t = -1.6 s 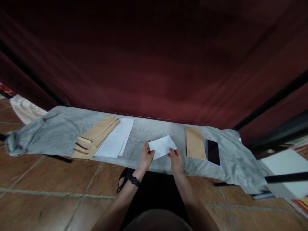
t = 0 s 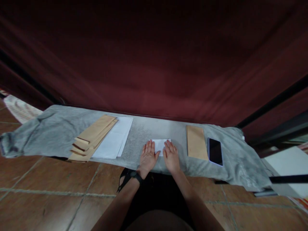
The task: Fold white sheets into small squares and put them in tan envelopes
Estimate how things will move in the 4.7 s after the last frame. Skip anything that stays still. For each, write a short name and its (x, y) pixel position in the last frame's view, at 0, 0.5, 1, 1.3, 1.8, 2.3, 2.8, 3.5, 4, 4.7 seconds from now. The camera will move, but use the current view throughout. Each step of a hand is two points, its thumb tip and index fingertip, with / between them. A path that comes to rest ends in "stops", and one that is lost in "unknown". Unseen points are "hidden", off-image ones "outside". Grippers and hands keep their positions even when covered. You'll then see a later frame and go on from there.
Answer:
left hand: (158, 152)/(154, 143) (158, 152)/(154, 143) (155, 152)/(150, 143) (157, 151)/(153, 142) (164, 155)/(160, 145) (156, 154)/(151, 145) stops
right hand: (165, 150)/(164, 144) (162, 151)/(164, 142) (166, 153)/(169, 144) (167, 154)/(170, 145) (168, 154)/(170, 146) (167, 154)/(170, 145) (160, 154)/(160, 145) (159, 155)/(159, 146) (160, 155)/(161, 146) (165, 155)/(168, 146)

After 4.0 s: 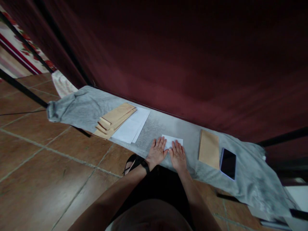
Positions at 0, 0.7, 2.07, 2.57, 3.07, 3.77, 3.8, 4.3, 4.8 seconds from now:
tan envelope: (117, 113) (117, 113) (116, 114) (116, 116) (108, 115) (154, 141) (154, 141) (156, 143) (159, 148)
left hand: (167, 150)/(166, 141) (167, 149)/(166, 140) (114, 119)/(107, 117) (113, 120)/(105, 116) (105, 117)/(105, 118) (162, 154)/(158, 154) (162, 154)/(157, 154) (164, 158)/(163, 159) (163, 161)/(173, 144)
right hand: (171, 150)/(173, 143) (175, 152)/(179, 144) (176, 154)/(175, 147) (175, 153)/(177, 144) (174, 152)/(177, 144) (168, 151)/(166, 146) (169, 151)/(166, 147) (171, 150)/(168, 151) (175, 156)/(172, 156)

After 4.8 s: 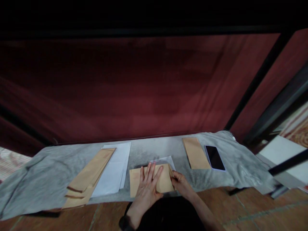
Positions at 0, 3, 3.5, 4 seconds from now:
tan envelope: (152, 180) (157, 206) (165, 205) (147, 184)
left hand: (161, 192)/(162, 168) (161, 213)/(175, 206) (159, 212)/(171, 197) (142, 190)/(150, 171)

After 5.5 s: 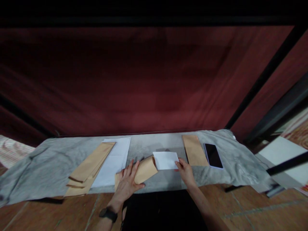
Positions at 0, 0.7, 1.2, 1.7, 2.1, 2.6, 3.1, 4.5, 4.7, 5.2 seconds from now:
tan envelope: (138, 173) (142, 174) (147, 172) (148, 172) (149, 167) (149, 157) (151, 155) stops
left hand: (141, 183)/(138, 162) (146, 185)/(144, 162) (149, 182)/(148, 161) (149, 181)/(150, 161) (150, 179)/(148, 161) (154, 171)/(152, 172) (153, 168)/(152, 167) (160, 150)/(157, 144) (160, 149)/(157, 142) (160, 161)/(161, 154)
right hand: (175, 162)/(174, 164) (166, 163)/(168, 170) (162, 167)/(162, 169) (164, 167)/(163, 168) (165, 165)/(164, 167) (163, 165)/(162, 163) (162, 166)/(162, 165) (164, 171)/(159, 168) stops

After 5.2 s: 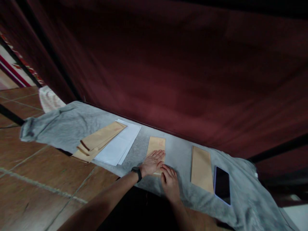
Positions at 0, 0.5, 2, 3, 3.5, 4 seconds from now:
left hand: (162, 163)/(166, 156) (154, 177)/(159, 172) (149, 174)/(152, 173) stops
right hand: (164, 175)/(159, 170) (162, 170)/(158, 164) (160, 151)/(161, 143) (155, 152)/(156, 143) (151, 152)/(151, 145) (151, 168)/(148, 164)

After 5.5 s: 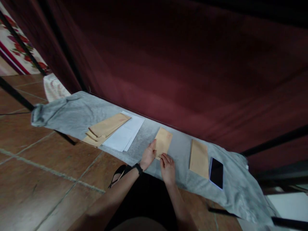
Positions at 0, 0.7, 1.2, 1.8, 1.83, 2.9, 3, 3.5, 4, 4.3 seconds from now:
left hand: (154, 152)/(156, 141) (163, 171)/(163, 158) (160, 174)/(160, 156) (159, 176)/(160, 158) (159, 176)/(160, 158) (172, 141)/(171, 135) (172, 141)/(172, 135) (171, 145)/(173, 139) (167, 159)/(169, 152) (158, 166)/(161, 155)
right hand: (162, 160)/(160, 156) (163, 169)/(162, 158) stops

